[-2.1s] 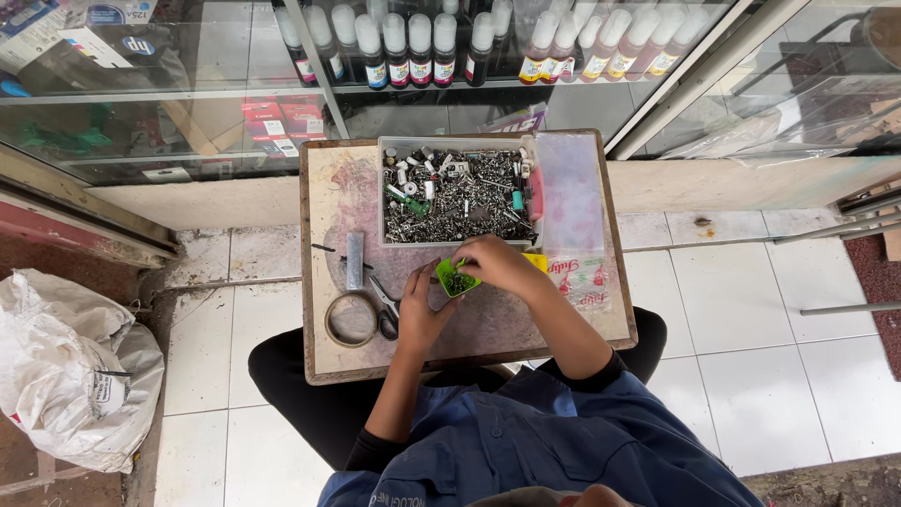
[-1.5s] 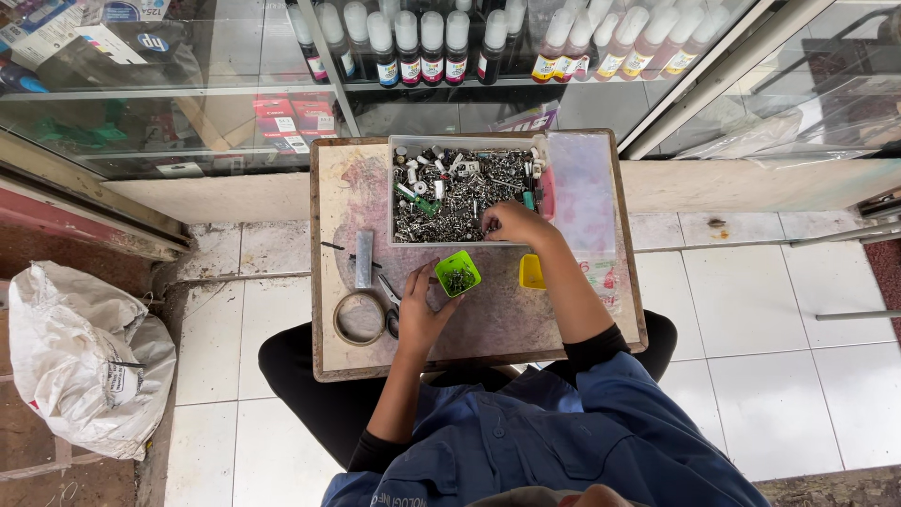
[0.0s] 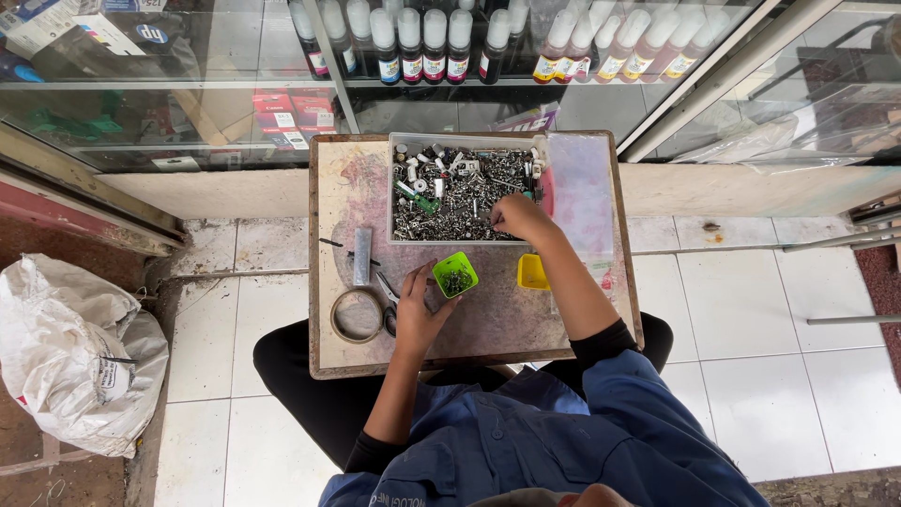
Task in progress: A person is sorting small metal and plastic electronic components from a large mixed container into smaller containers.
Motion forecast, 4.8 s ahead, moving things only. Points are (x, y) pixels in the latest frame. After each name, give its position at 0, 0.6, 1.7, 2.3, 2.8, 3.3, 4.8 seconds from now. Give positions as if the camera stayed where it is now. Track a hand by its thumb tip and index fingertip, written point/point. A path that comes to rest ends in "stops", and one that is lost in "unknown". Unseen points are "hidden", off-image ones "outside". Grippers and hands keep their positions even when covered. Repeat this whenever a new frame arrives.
right hand: (494, 229)/(494, 227) (492, 212)/(489, 207) (477, 231)/(482, 225) (481, 212)/(478, 209) (472, 246)/(465, 240) (461, 237)/(454, 225) (493, 217)/(484, 212)

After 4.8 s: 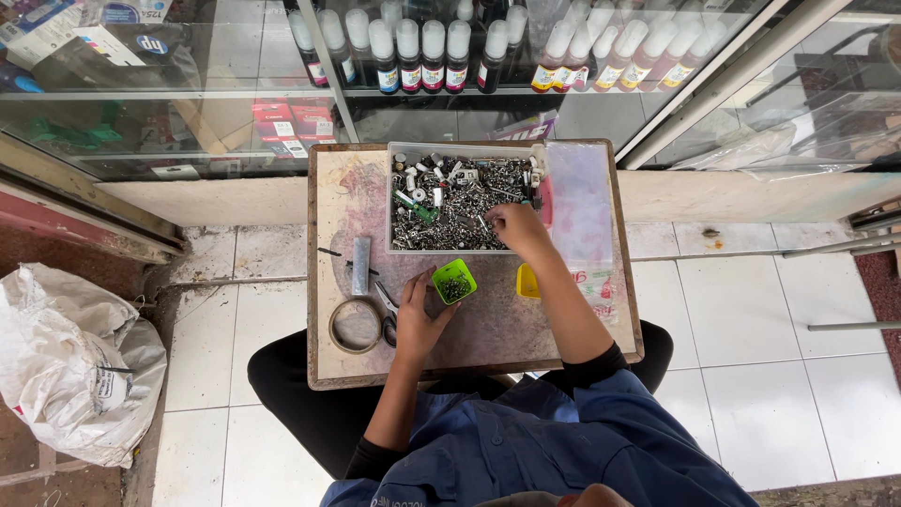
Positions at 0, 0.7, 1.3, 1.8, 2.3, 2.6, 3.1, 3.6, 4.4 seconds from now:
right hand: (493, 225)/(484, 220) (463, 235)/(460, 230) (452, 241)/(453, 230) (478, 217)/(467, 209) (482, 219)/(473, 208) (479, 219)/(471, 208) (476, 218)/(470, 205) (490, 205)/(476, 199) (457, 282)/(448, 277)

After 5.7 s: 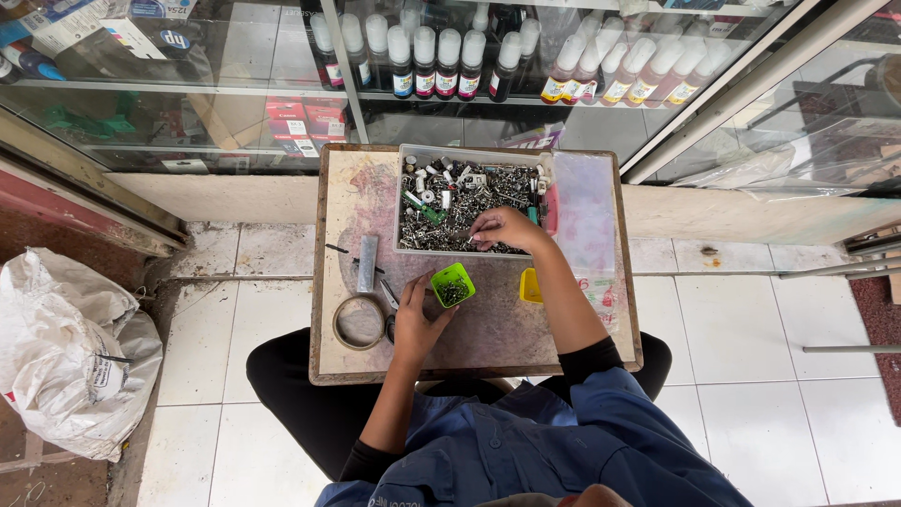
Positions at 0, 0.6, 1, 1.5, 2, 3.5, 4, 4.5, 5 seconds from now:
right hand: (474, 238)/(470, 233) (485, 236)/(484, 225) (462, 286)/(456, 276) (489, 247)/(478, 236) (482, 244)/(484, 240) (494, 219)/(487, 216) (485, 240)/(479, 231) (459, 237)/(454, 235) (453, 243)/(452, 238)

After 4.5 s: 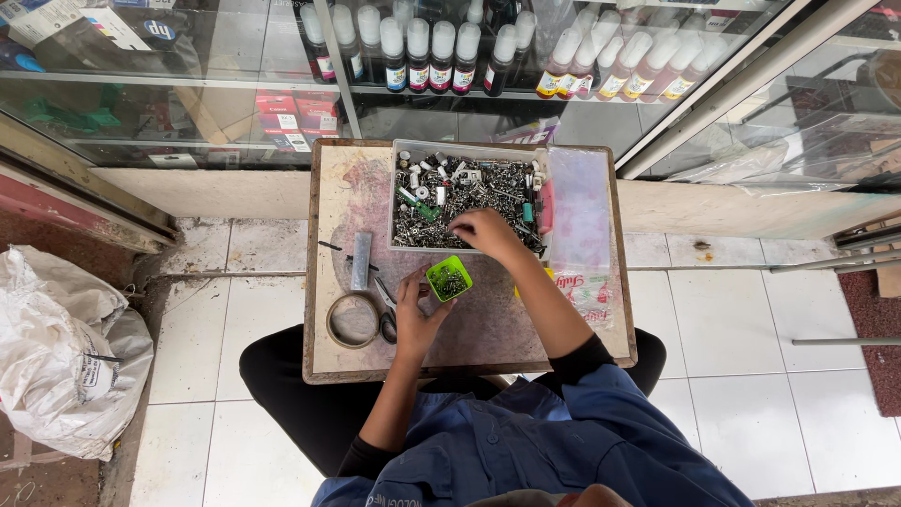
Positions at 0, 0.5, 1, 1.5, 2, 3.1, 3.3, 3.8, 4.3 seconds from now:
right hand: (455, 234)/(449, 231) (448, 239)/(447, 234) (475, 219)/(469, 215) (468, 237)/(467, 233) (462, 257)/(454, 248) (481, 238)/(480, 234) (485, 231)/(482, 224) (493, 223)/(487, 217) (494, 214)/(489, 208)

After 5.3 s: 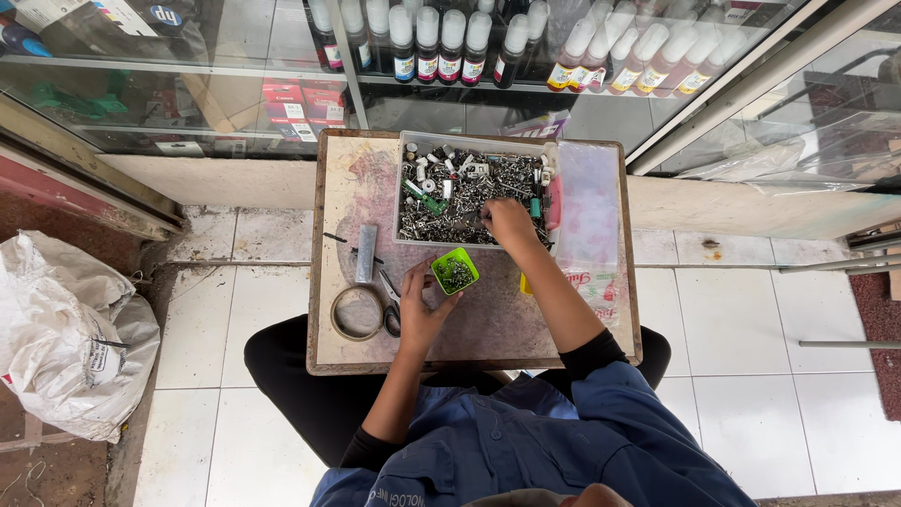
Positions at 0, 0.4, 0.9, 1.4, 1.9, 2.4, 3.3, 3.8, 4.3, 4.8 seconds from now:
small green plastic cup: (455, 270) (454, 271) (460, 271) (498, 257) (464, 288) (468, 282) stops
left hand: (459, 291)/(433, 256) (458, 292)/(433, 257) (463, 291)/(438, 257) (480, 302)/(448, 253) (472, 301)/(454, 266) (473, 303)/(449, 257) (496, 317)/(496, 296) (575, 311)/(580, 297) (585, 305)/(588, 282) (586, 300)/(587, 293)
right hand: (486, 219)/(486, 215) (484, 225)/(481, 218) (471, 258)/(469, 249) (503, 253)/(504, 236) (479, 291)/(484, 268) (582, 294)/(585, 276) (593, 294)/(585, 286) (585, 305)/(588, 310) (593, 304)/(596, 300) (605, 302)/(608, 299)

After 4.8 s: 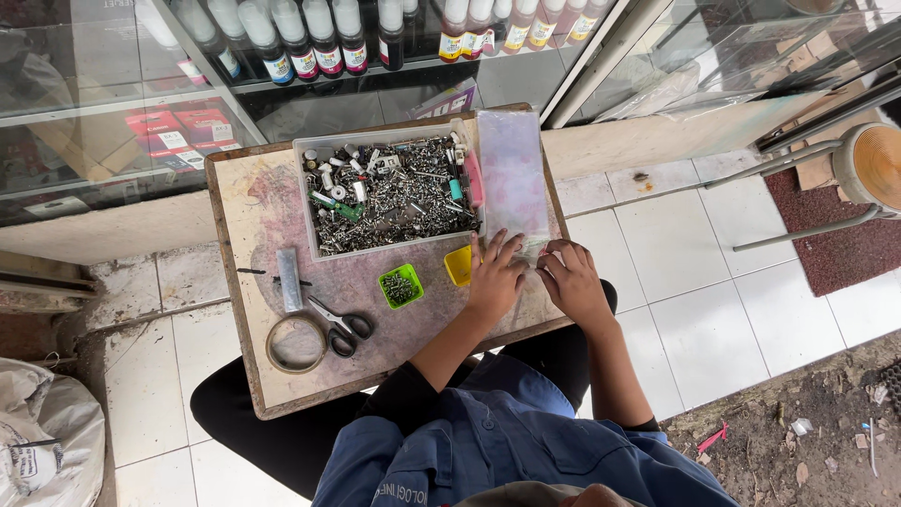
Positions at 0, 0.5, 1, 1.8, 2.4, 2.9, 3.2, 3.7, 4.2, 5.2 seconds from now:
single clear plastic bag: hidden (548, 279) (411, 268) (355, 300) (379, 298) (367, 301) (368, 299) (368, 299) (369, 295) (358, 301)
left hand: (524, 272)/(523, 265) (537, 309)/(528, 265) (369, 280)/(375, 265) (304, 322)/(312, 318) (386, 321)/(382, 310) (391, 323)/(393, 310) (389, 334)/(391, 307) (386, 334)/(393, 310) (385, 336)/(393, 302) (341, 316)/(339, 290)
right hand: (540, 271)/(542, 268) (609, 219)/(617, 208) (454, 264)/(455, 229) (417, 264)/(411, 259) (384, 321)/(386, 287) (401, 310)/(387, 293) (407, 305)/(391, 300) (408, 313)/(396, 309) (417, 313)/(398, 306) (423, 304)/(423, 263)

